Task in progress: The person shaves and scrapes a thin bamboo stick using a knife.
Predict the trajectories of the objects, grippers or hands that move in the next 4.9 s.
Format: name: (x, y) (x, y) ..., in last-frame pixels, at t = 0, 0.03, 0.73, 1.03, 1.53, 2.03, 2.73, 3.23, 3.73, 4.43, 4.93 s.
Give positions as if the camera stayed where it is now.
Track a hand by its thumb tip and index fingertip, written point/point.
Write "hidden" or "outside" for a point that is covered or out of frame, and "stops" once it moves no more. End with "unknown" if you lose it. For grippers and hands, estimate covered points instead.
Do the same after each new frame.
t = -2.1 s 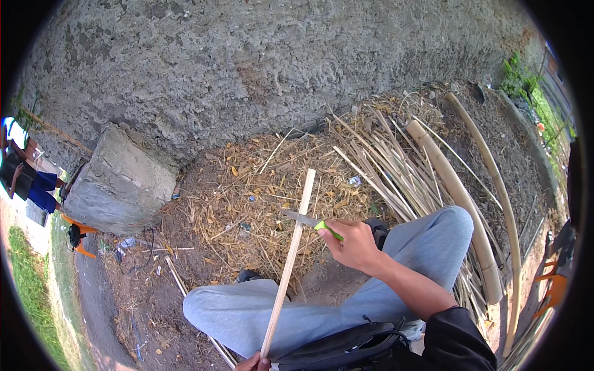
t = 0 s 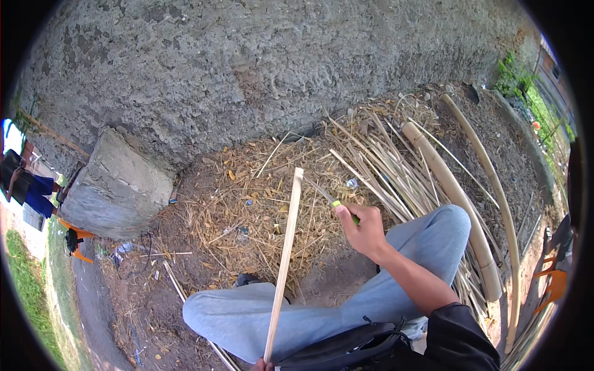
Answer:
thin bamboo stick: (284, 265) (285, 265) (290, 276) (292, 268) (291, 269) (282, 266) (287, 264) (281, 229) (314, 212) (304, 206) (304, 206)
green-handled knife: (332, 200) (331, 205) (322, 193) (312, 207) (310, 211) (336, 181) (300, 260) (299, 265) (296, 269) (295, 277) (296, 278)
left hand: (268, 363)/(267, 368) (268, 362)/(268, 367) (270, 359)/(272, 358) (272, 358)/(274, 357) (272, 357)/(274, 357) (270, 359)/(272, 359) (273, 355)/(274, 356) (272, 326)/(272, 320) (282, 295)/(290, 299) stops
right hand: (339, 209)/(338, 210) (337, 212)/(336, 211) (325, 201)/(330, 196) (318, 215)/(322, 209) (320, 211)/(323, 207) (339, 190)/(344, 187) (310, 263)/(311, 253) (306, 273)/(309, 262) (303, 279)/(306, 267) (303, 285)/(305, 274) (304, 286)/(306, 274)

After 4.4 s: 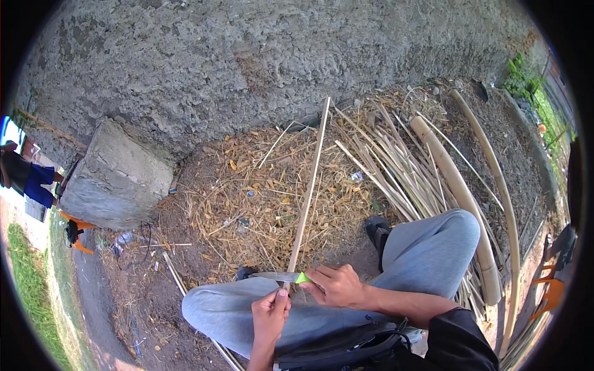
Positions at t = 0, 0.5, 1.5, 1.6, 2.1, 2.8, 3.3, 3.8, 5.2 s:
thin bamboo stick: (307, 201) (307, 202) (311, 199) (311, 199) (314, 200) (310, 194) (311, 190) (304, 195) (296, 238)
green-handled knife: (295, 277) (297, 277) (297, 279) (297, 278) (297, 277) (296, 266) (297, 267) (309, 263) (371, 178)
left hand: (283, 290)/(292, 293) (285, 291)/(294, 298) (290, 289)/(298, 291) (290, 289)/(299, 291) (294, 288)/(301, 292) (289, 285)/(298, 291) (290, 286)/(300, 290) (283, 292)/(293, 298) (264, 335)/(268, 353)
right hand: (303, 286)/(306, 274) (304, 286)/(306, 274) (306, 287)/(306, 274) (307, 286)/(307, 273) (306, 287)/(307, 274) (304, 275)/(309, 264) (307, 268)/(311, 259) (315, 268)/(321, 258) (374, 177)/(365, 187)

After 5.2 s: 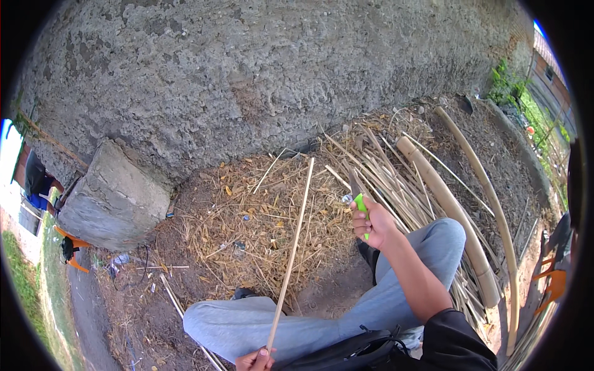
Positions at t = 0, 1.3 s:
green-handled knife: (358, 198) (331, 222)
left hand: (264, 348)/(269, 366) (269, 334)/(277, 347)
right hand: (361, 197)/(353, 207) (333, 234)/(342, 234)

